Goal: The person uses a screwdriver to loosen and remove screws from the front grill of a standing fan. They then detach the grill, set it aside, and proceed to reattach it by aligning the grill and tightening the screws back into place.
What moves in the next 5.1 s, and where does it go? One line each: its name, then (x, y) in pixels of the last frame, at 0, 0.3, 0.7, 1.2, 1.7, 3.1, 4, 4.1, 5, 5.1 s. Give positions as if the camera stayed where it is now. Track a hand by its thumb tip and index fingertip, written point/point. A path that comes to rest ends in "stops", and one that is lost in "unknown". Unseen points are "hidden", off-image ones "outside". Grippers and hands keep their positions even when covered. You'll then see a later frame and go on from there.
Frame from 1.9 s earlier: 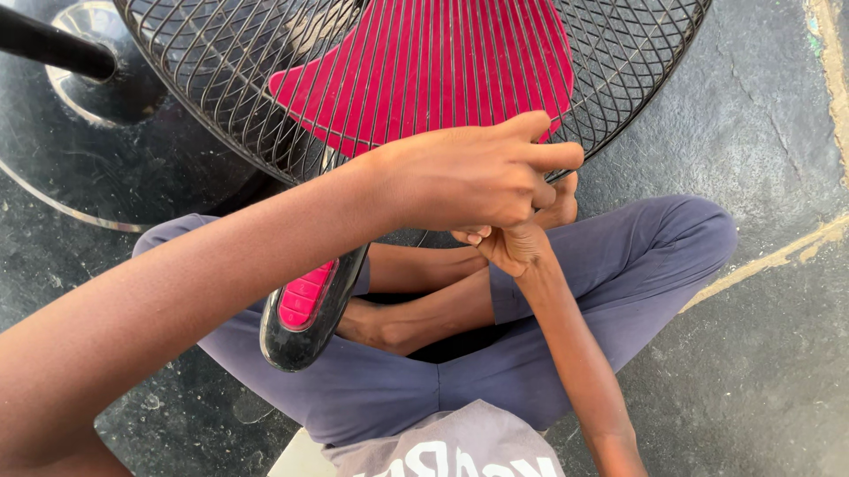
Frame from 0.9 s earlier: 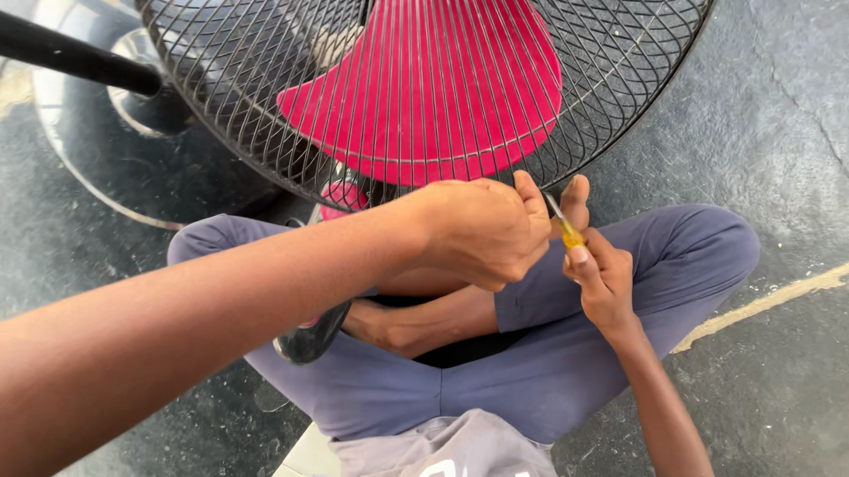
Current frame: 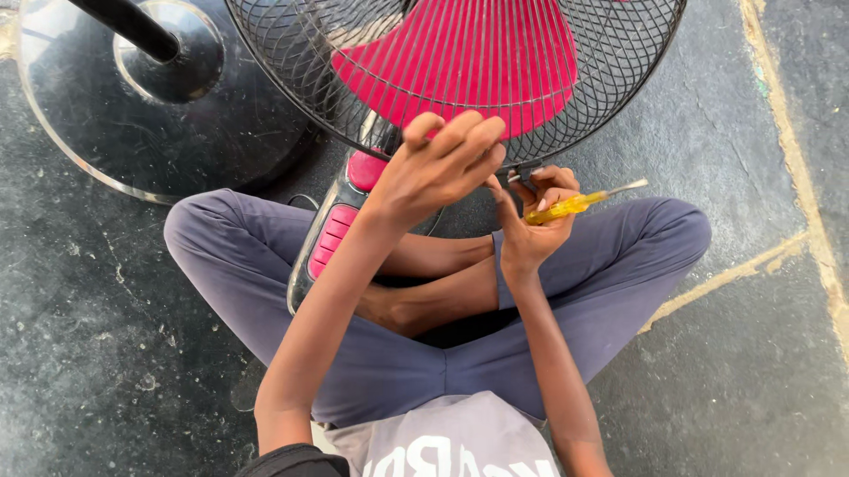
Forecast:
yellow-handled screwdriver: (584, 201) (569, 214) (567, 222) (574, 204) (609, 142) outside outside outside outside outside
black fan grill retaining ring: (520, 167) (524, 176) (523, 183) (525, 182) (567, 158) (696, 114) (703, 146) (705, 146) (709, 156) (702, 156)
left hand: (487, 164)/(492, 150) (496, 174)/(476, 151) (341, 158)/(331, 167) (315, 110)/(324, 106) (264, 93)/(264, 74) (250, 62)/(242, 22) (269, 96)/(256, 62) (274, 98)/(259, 63) (300, 118)/(289, 84) (300, 120)/(288, 85)
right hand: (494, 190)/(543, 200) (505, 190)/(540, 205) (503, 195)/(534, 211) (502, 198)/(534, 211) (570, 159)/(581, 160) outside outside outside outside outside

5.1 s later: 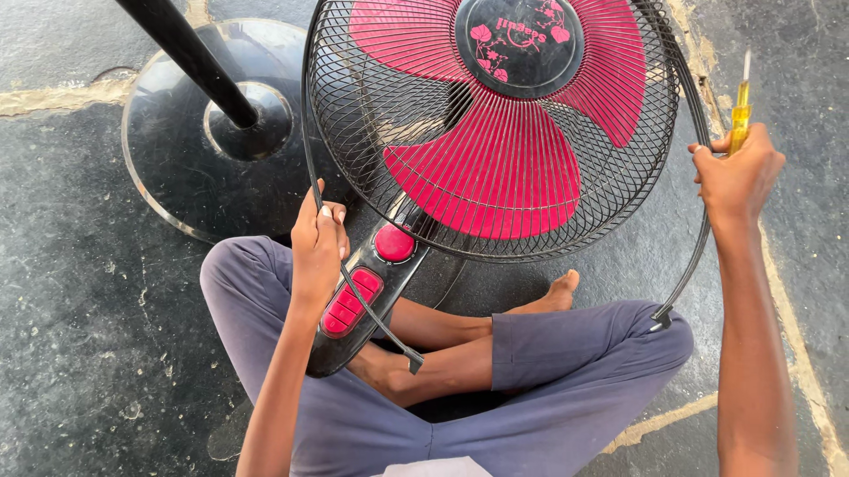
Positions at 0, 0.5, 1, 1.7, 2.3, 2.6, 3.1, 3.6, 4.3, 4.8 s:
yellow-handled screwdriver: (742, 106) (733, 110) (706, 132) (701, 160) (665, 191) (640, 216) (624, 237) (607, 253) (612, 267) (616, 269)
black fan grill retaining ring: (670, 302) (665, 311) (607, 281) (542, 276) (537, 271) (529, 264) (531, 267) (528, 271) (532, 279) (537, 280)
left hand: (325, 209)/(322, 179) (325, 210)/(321, 180) (348, 202)/(351, 188) (372, 195)/(344, 179) (383, 195)/(345, 167) (443, 207)/(448, 160) (453, 210)/(462, 169) (481, 282)/(512, 212) (485, 274)/(534, 268) (491, 266)/(511, 265)
right hand: (700, 147)/(724, 155) (690, 153)/(715, 159) (665, 162)/(685, 162) (655, 182)/(663, 184) (620, 211)/(644, 204) (602, 228)/(617, 224) (588, 243)/(614, 240) (563, 260)/(611, 245) (560, 267)/(590, 272) (560, 269)/(592, 271)

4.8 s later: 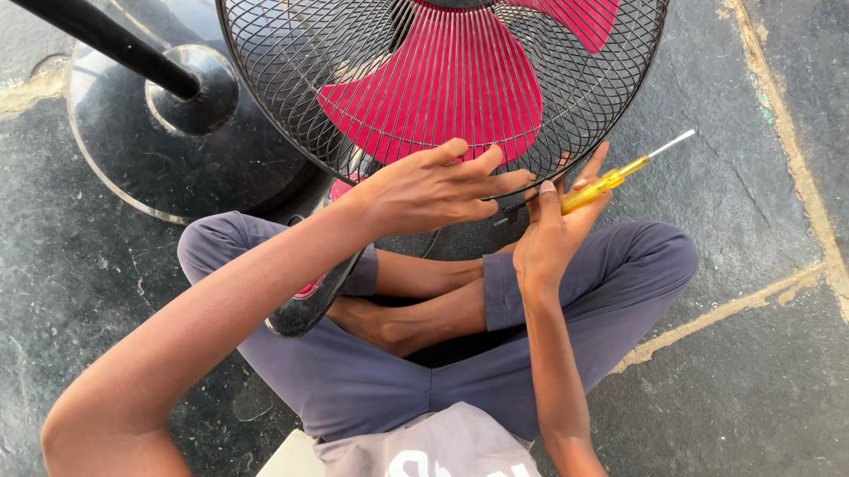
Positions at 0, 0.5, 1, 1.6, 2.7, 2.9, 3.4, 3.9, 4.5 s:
yellow-handled screwdriver: (621, 175) (619, 181) (635, 133) (716, 132) stops
black fan grill retaining ring: (517, 204) (528, 199) (588, 192) (299, 210) (349, 273) (306, 233) (633, 70) (633, 87) (627, 141)
left hand: (464, 198)/(486, 192) (472, 206)/(481, 203) (385, 267)/(405, 252) (203, 81)/(212, 96) (270, 3)/(277, 17) outside outside outside outside
right hand: (544, 188)/(577, 184) (545, 187)/(581, 182) (602, 151)/(611, 150) (670, 72)/(669, 65) (664, 1)/(665, 1) outside outside outside outside

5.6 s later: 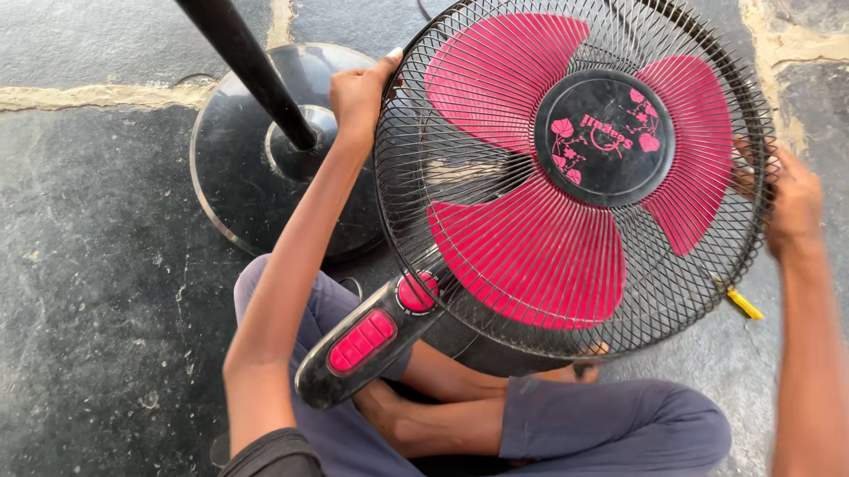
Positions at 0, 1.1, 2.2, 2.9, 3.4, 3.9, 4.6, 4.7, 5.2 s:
black fan grill retaining ring: (597, 359) (581, 350) (563, 334) (559, 324) (560, 335) (560, 338) stops
left hand: (396, 57)/(394, 85) (381, 194)/(372, 157) (387, 185)/(379, 148) (503, 325)/(566, 302) (520, 324)/(583, 319) (521, 331)/(588, 325) (528, 324)/(579, 335) (533, 327)/(575, 337) (533, 330)/(580, 342)
right hand: (772, 168)/(753, 148) (749, 170)/(732, 158) (734, 295)/(703, 241) (688, 316)/(692, 273) (675, 334)/(677, 287) (676, 341)/(682, 295) (673, 351)/(677, 299) (672, 352)/(677, 299) (641, 357)/(656, 327)

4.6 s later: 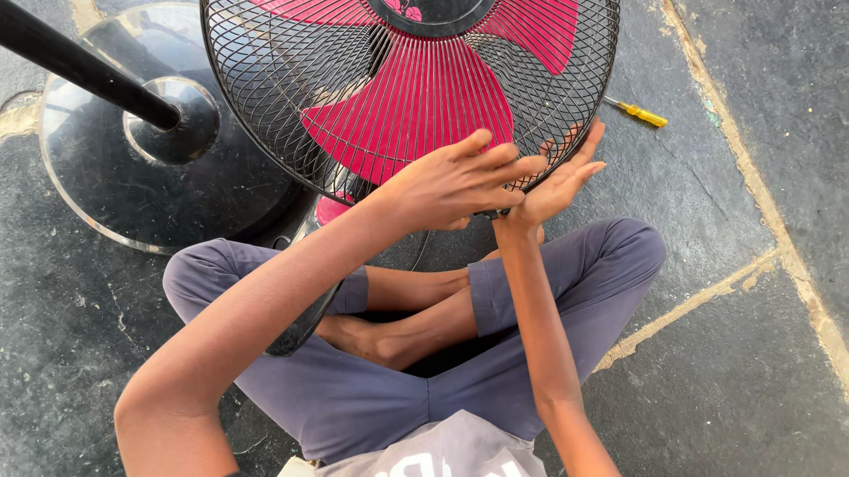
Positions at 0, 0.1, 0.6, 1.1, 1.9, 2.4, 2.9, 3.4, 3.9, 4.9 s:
black fan grill retaining ring: (499, 212) (497, 213) (498, 208) (501, 207) (501, 207) (502, 205) (513, 200) (507, 198) stops
left hand: (466, 205)/(513, 193) (472, 206)/(510, 196) (474, 209)/(518, 199) (493, 203)/(511, 186) (501, 198)/(518, 184) (493, 198)/(520, 183) (484, 201)/(521, 180) (501, 193)/(519, 178) (497, 196)/(516, 178) (479, 208)/(521, 178)
right hand: (604, 167)/(594, 117) (603, 169)/(593, 118) (577, 186)/(583, 153) (493, 217)/(512, 210) (498, 208)/(511, 208) (495, 206)/(511, 204) (520, 210)/(528, 198) (495, 210)/(503, 204) (489, 217)/(497, 207) (511, 214)/(525, 200)

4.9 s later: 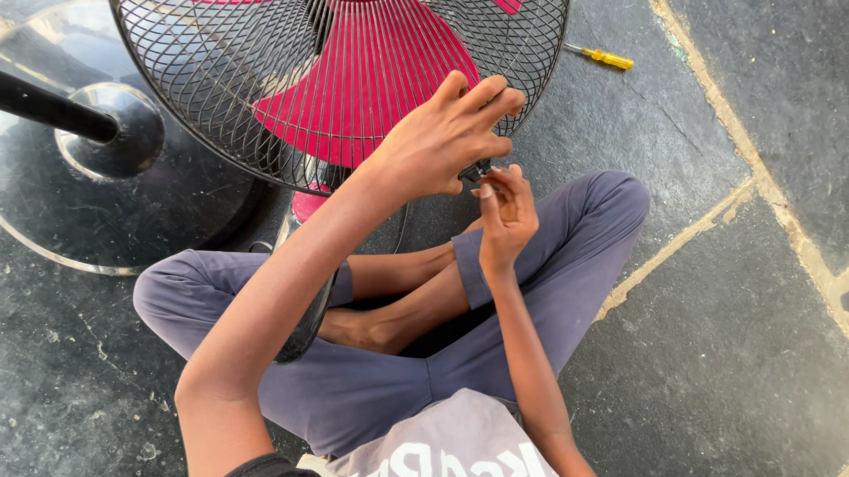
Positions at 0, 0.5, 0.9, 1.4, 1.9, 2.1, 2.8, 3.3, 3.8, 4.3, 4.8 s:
yellow-handled screwdriver: (600, 56) (600, 56) (600, 56) (600, 56) (589, 69) (613, 65) (486, 211) (484, 208) (475, 228) (509, 222) (538, 115)
black fan grill retaining ring: (480, 168) (478, 165) (479, 167) (476, 166) (465, 169) (488, 166) (507, 149) (503, 149) (500, 153) (499, 142) (471, 186)
left hand: (453, 186)/(492, 150) (462, 176)/(486, 148) (467, 180)/(487, 149) (452, 176)/(489, 144) (451, 177)/(488, 148) (466, 170)/(499, 143) (483, 149)/(511, 130) (475, 145)/(507, 130) (481, 149)/(508, 132) (481, 155)/(503, 134) (450, 201)/(487, 181)
right hand: (487, 186)/(499, 169) (474, 182)/(493, 160) (473, 182)/(496, 161) (553, 148)/(556, 136) (588, 71)/(599, 51) (613, 62)/(618, 56) (479, 226)/(494, 201) (476, 219)/(493, 199) (491, 215)/(475, 194) (519, 206)/(497, 196) (529, 113)/(532, 113)

